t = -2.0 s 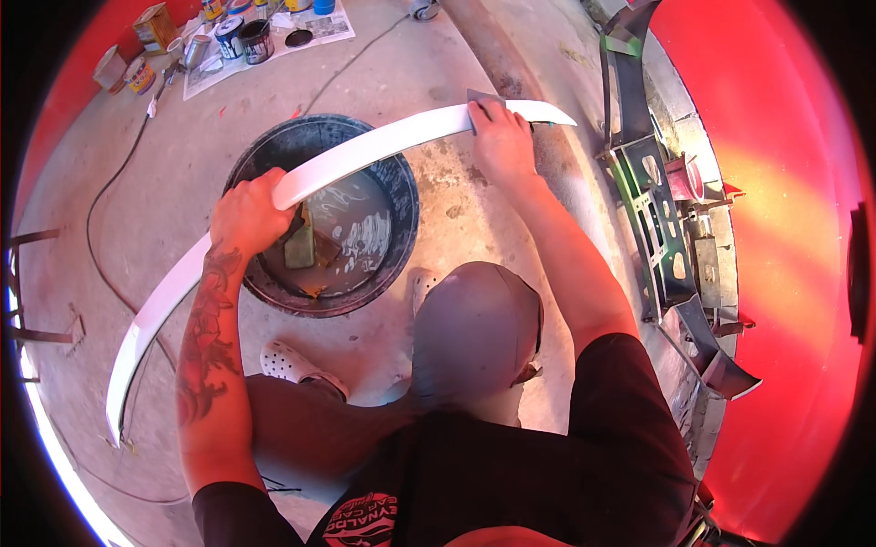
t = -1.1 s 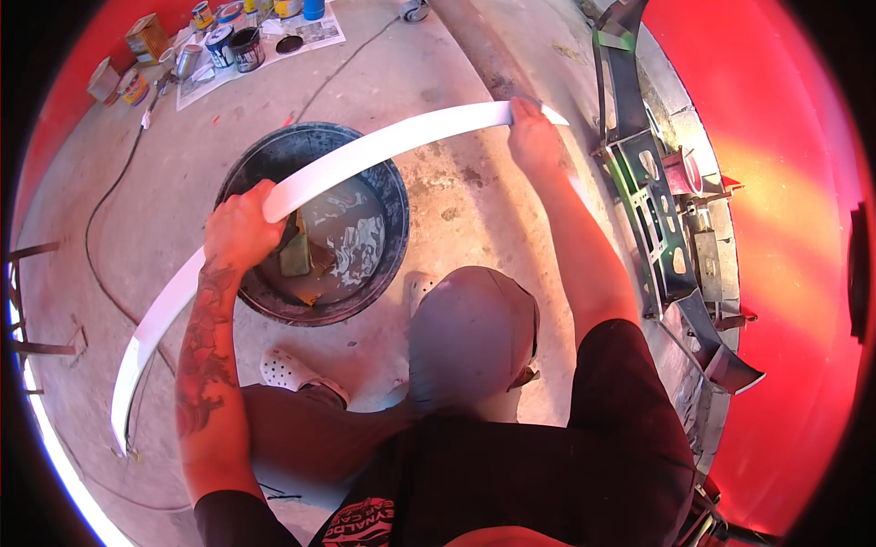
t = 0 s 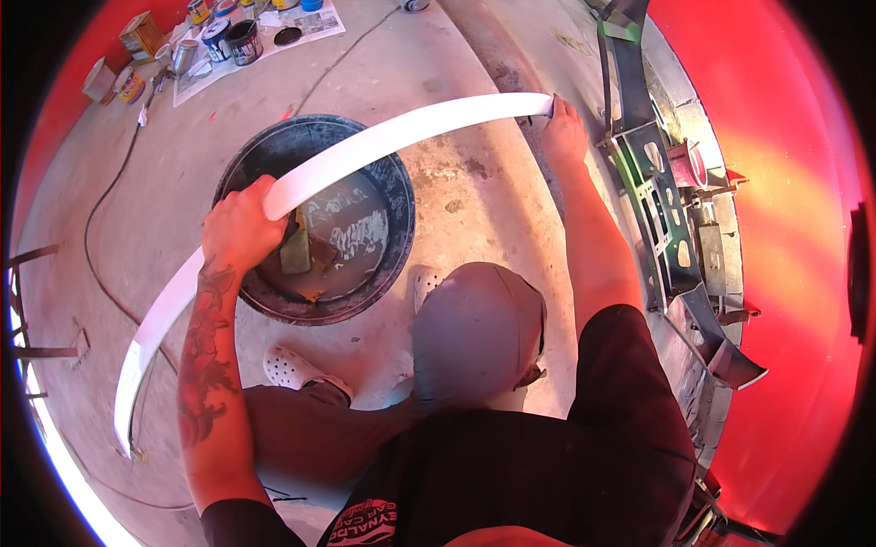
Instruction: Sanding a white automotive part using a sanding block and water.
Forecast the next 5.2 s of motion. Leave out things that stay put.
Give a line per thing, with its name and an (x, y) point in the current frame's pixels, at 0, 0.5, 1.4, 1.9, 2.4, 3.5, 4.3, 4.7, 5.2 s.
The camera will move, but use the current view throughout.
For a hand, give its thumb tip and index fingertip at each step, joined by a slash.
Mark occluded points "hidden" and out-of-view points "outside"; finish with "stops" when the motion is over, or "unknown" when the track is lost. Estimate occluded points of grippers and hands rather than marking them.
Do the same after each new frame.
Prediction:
sanding block wrapped in gray sandpaper: (556, 105) (537, 103) (449, 113) (395, 132) (405, 124) (421, 110) (512, 93) (530, 99) (551, 102)
right hand: (542, 114)/(549, 100) (533, 121)/(538, 97) (459, 145)/(454, 119) (417, 171)/(398, 144) (428, 166)/(406, 136) (450, 146)/(424, 118) (499, 121)/(494, 93) (520, 126)/(516, 91) (543, 118)/(546, 97)

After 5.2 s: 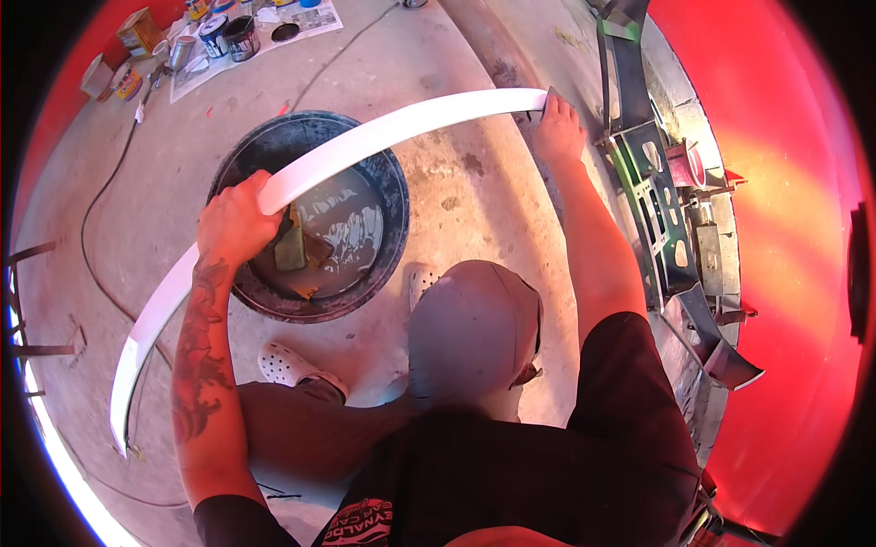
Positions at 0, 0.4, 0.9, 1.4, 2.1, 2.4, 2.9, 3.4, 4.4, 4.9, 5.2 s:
sanding block wrapped in gray sandpaper: (550, 100) (554, 102) (531, 101) (488, 101) (447, 105) (449, 99) (424, 117) (440, 112) (414, 107) (518, 98) (485, 96)
right hand: (542, 116)/(546, 94) (540, 115)/(550, 92) (527, 117)/(534, 89) (488, 123)/(482, 92) (454, 131)/(439, 103) (456, 128)/(438, 98) (447, 153)/(423, 125) (445, 157)/(422, 125) (428, 142)/(416, 107) (503, 116)/(505, 79) (494, 117)/(489, 82)

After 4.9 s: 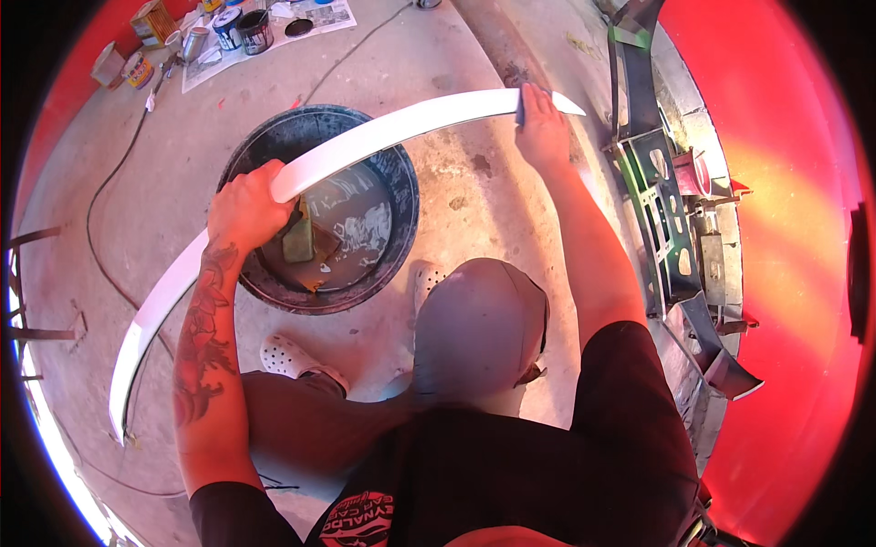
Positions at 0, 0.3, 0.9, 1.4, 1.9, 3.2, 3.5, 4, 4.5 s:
sanding block wrapped in gray sandpaper: (527, 101) (495, 98) (550, 87) (500, 105) (435, 122) (525, 102) (553, 104) (557, 106) (529, 102)
right hand: (512, 119)/(515, 82) (503, 119)/(499, 85) (552, 106)/(559, 90) (497, 127)/(498, 94) (457, 138)/(443, 105) (518, 105)/(533, 90) (541, 103)/(555, 93) (545, 112)/(561, 95) (502, 124)/(525, 91)

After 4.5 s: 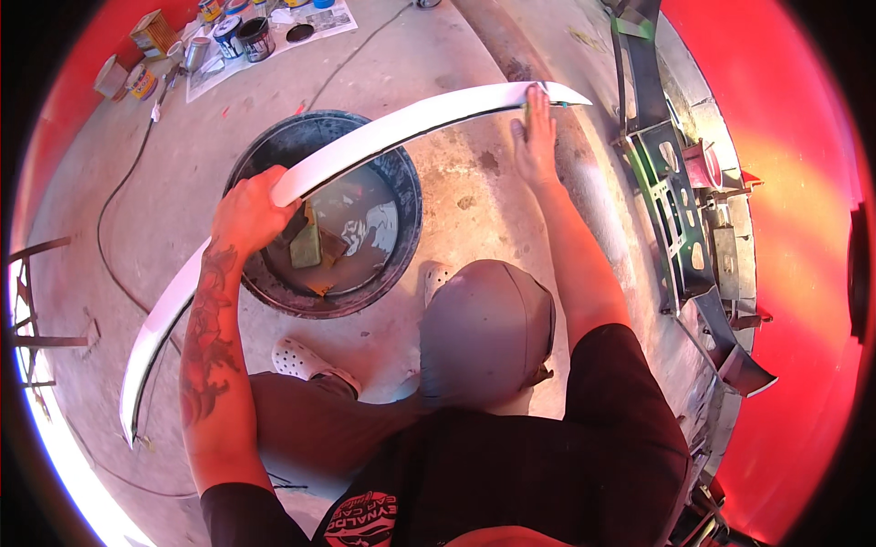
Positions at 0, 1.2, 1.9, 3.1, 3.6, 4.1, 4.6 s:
long curved white automotive trim part: (327, 160) (322, 165) (323, 166) (328, 162) (345, 162) (333, 169) (342, 158)
sanding block wrapped in gray sandpaper: (534, 98) (427, 140) (377, 167) (541, 92) (559, 99) (555, 100) (575, 103)
left hand: (292, 202)/(287, 184) (297, 200)/(286, 188) (298, 200)/(287, 187) (296, 199)/(290, 184) (305, 199)/(296, 186) (314, 204)/(311, 181) (318, 196)/(314, 176)
right hand: (507, 121)/(529, 87) (448, 151)/(424, 109) (394, 171)/(383, 137) (523, 97)/(536, 81) (545, 100)/(563, 91) (549, 103)/(557, 85) (569, 98)/(577, 82)

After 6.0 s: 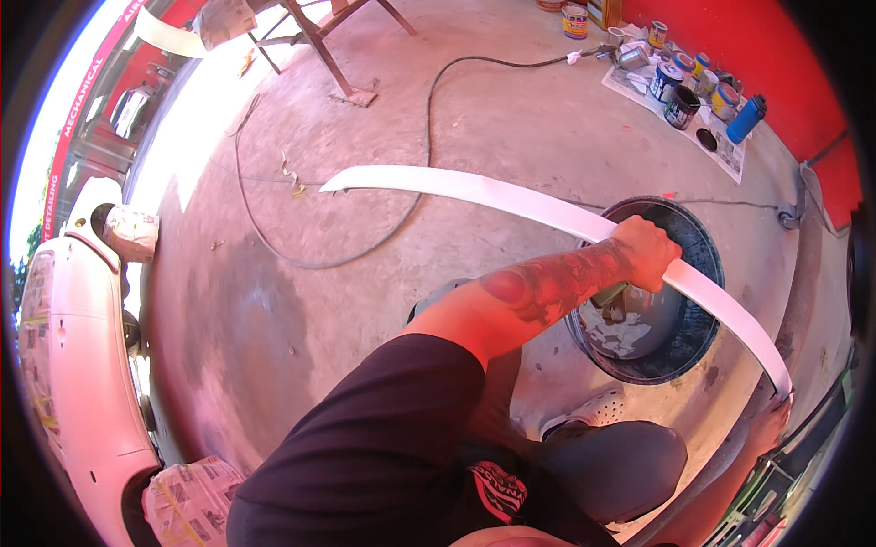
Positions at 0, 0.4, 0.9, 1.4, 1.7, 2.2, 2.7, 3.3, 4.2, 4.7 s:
sanding block wrapped in gray sandpaper: (780, 401) (779, 390) (786, 390) (766, 356) (742, 332) (779, 373) (783, 395) (783, 395) (770, 392) (746, 356)
left hand: (653, 281)/(662, 264) (651, 276)/(660, 261) (646, 266)/(651, 251) (650, 265)/(653, 251) (645, 262)/(651, 249) (652, 264)/(654, 250) stops
right hand: (781, 401)/(790, 402) (776, 393)/(790, 385) (780, 384)/(791, 382) (747, 356)/(766, 339) (735, 347)/(754, 327) (770, 373)/(785, 367) (779, 387)/(790, 390) (776, 394)/(786, 399) (758, 397)/(779, 379) (730, 366)/(749, 337)

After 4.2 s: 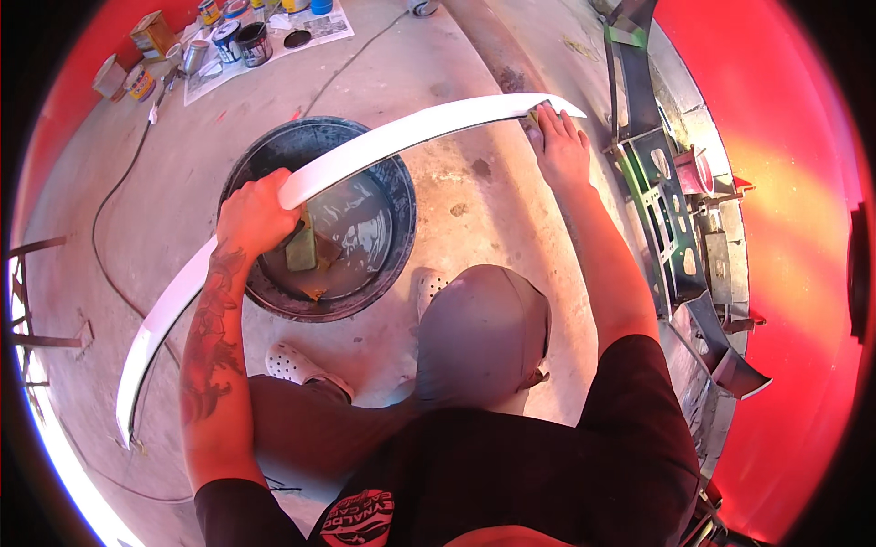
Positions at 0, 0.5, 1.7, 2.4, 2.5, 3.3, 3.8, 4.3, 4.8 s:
sanding block wrapped in gray sandpaper: (535, 123) (466, 136) (438, 114) (550, 104) (533, 106) (538, 107) (577, 115) (486, 127) (410, 169)
right hand: (529, 138)/(530, 106) (463, 159)/(449, 123) (445, 121)/(446, 101) (544, 107)/(551, 99) (525, 109)/(534, 96) (531, 110)/(537, 93) (561, 117)/(577, 104) (479, 143)/(493, 102) (430, 180)/(405, 139)

